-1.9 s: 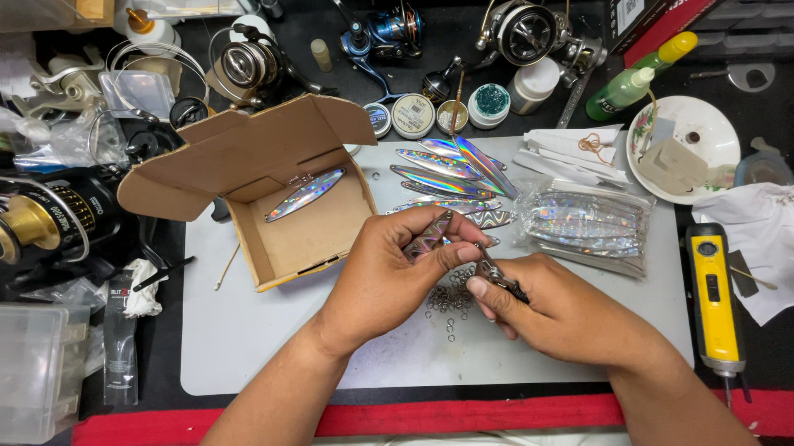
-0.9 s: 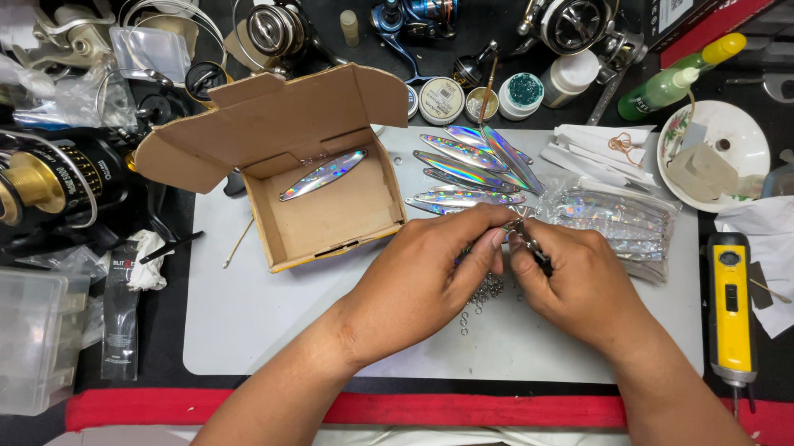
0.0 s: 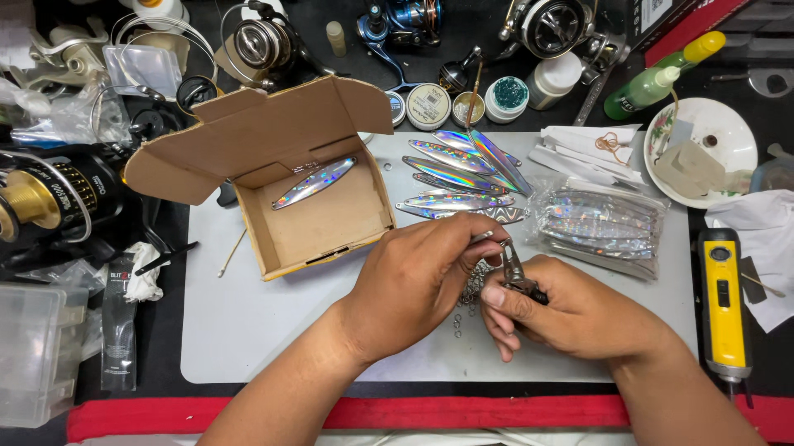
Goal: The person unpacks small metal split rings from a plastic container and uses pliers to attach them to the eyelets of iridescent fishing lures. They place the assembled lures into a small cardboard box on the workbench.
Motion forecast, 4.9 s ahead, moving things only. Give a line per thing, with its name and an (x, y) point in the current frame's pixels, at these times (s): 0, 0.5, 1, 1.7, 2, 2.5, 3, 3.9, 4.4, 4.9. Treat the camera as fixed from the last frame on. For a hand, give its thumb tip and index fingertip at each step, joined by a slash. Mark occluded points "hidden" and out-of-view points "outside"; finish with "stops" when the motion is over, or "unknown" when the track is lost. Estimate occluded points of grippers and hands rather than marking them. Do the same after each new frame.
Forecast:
black-handled split ring pliers: (519, 279) (516, 283) (522, 274) (521, 257) (524, 253) (522, 253) (521, 248) (520, 252) (521, 256) (516, 258)
iridescent fishing lure: hidden hidden (472, 233) (452, 259) (452, 257) (450, 257) (451, 257) hidden hidden hidden
left hand: (485, 247)/(496, 238) (471, 251)/(494, 248) (487, 245)/(498, 216) (489, 248)/(507, 242) (486, 245)/(504, 226) (485, 245)/(504, 229) (483, 247)/(504, 225) (482, 246)/(494, 235) (489, 247)/(478, 255) (491, 244)/(489, 239)
right hand: (485, 295)/(508, 336) (477, 293)/(517, 338) (487, 284)/(528, 323) (498, 257)/(518, 281) (509, 256)/(524, 270) (507, 253)/(521, 267) (510, 255)/(516, 259) (510, 261)/(524, 254) (509, 266)/(529, 262) (498, 269)/(517, 268)

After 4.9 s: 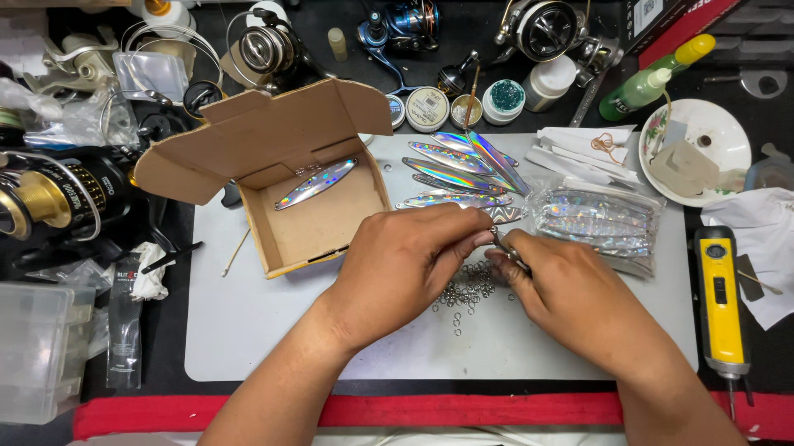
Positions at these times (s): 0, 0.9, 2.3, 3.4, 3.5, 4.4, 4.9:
black-handled split ring pliers: (512, 255) (529, 318) (540, 305) (530, 258) (528, 256) (533, 272) (523, 251)
iridescent fishing lure: hidden (448, 282) (448, 268) (453, 245) (448, 248) (456, 256) (444, 246)
small metal split ring: (493, 230) (505, 289) (505, 271) (498, 228) (496, 226) (506, 247) (497, 225)
left hand: (485, 238)/(484, 234) (503, 292)/(512, 303) (498, 271)/(498, 294) (495, 235)/(496, 239) (491, 233)/(494, 232) (500, 257)/(509, 257) (489, 230)/(494, 226)
right hand: (495, 266)/(514, 265) (511, 348)/(494, 389) (529, 325)/(532, 350) (508, 266)/(538, 294) (506, 262)/(551, 283) (526, 290)/(537, 320) (503, 256)/(528, 271)

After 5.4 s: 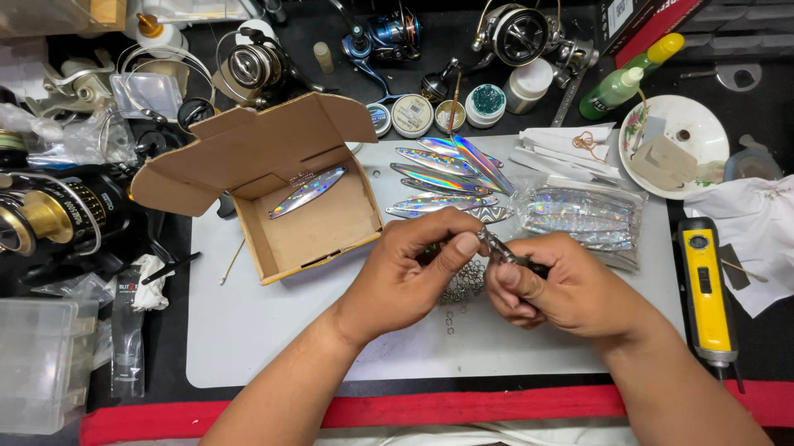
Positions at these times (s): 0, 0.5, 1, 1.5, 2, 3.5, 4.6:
black-handled split ring pliers: (509, 256) (507, 248) (512, 261) (507, 244) (509, 252) (507, 259) (509, 274)
left hand: (477, 231)/(497, 235) (466, 221)/(485, 220) (477, 240)/(500, 241) (466, 219)/(481, 216) (474, 228)/(496, 229) (476, 243)/(482, 253) (474, 254)/(486, 252)
right hand: (494, 262)/(510, 304) (491, 250)/(490, 259) (498, 268)/(514, 313) (492, 246)/(489, 252) (496, 255)/(504, 301) (498, 272)/(489, 304) (512, 282)/(477, 318)

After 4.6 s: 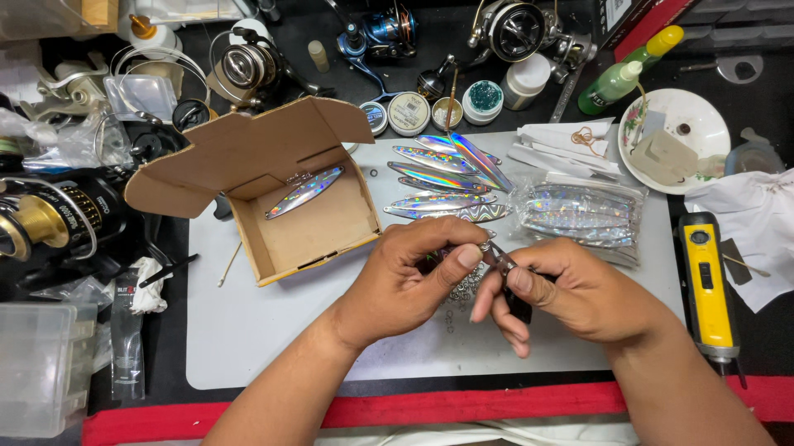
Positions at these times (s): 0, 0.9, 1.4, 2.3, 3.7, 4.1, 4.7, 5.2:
black-handled split ring pliers: (509, 273) (507, 249) (505, 252) (507, 275) (501, 262) (515, 259) (520, 288) (515, 279)
small metal split ring: (485, 247) (478, 226) (480, 227) (485, 239) (480, 237) (489, 237) (484, 241) (480, 243)
left hand: (473, 254)/(485, 251) (473, 233)/(471, 240) (472, 238)/(485, 242) (473, 245)/(487, 250) (473, 241)/(479, 259) (480, 240)/(482, 252) (468, 229)/(473, 255) (468, 239)/(480, 264)
right hand: (511, 282)/(477, 318) (494, 259)/(488, 264) (504, 261)/(494, 303) (512, 274)/(476, 318) (499, 273)/(464, 291) (511, 273)/(478, 285) (519, 291)/(489, 329) (515, 279)/(502, 328)

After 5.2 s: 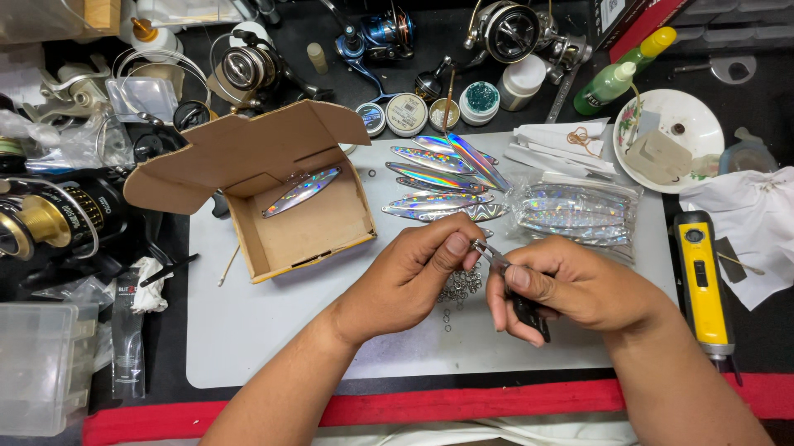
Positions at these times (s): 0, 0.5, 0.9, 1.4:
black-handled split ring pliers: (510, 278) (507, 245) (490, 236) (499, 234)
small metal split ring: (475, 243) (472, 223) (462, 217) (473, 218)
left hand: (463, 239)/(475, 263) (460, 230)/(468, 243) (450, 230)/(455, 225) (466, 228)/(470, 216)
right hand: (509, 278)/(497, 326) (498, 254)/(516, 292) (485, 249)/(515, 254) (489, 252)/(485, 224)

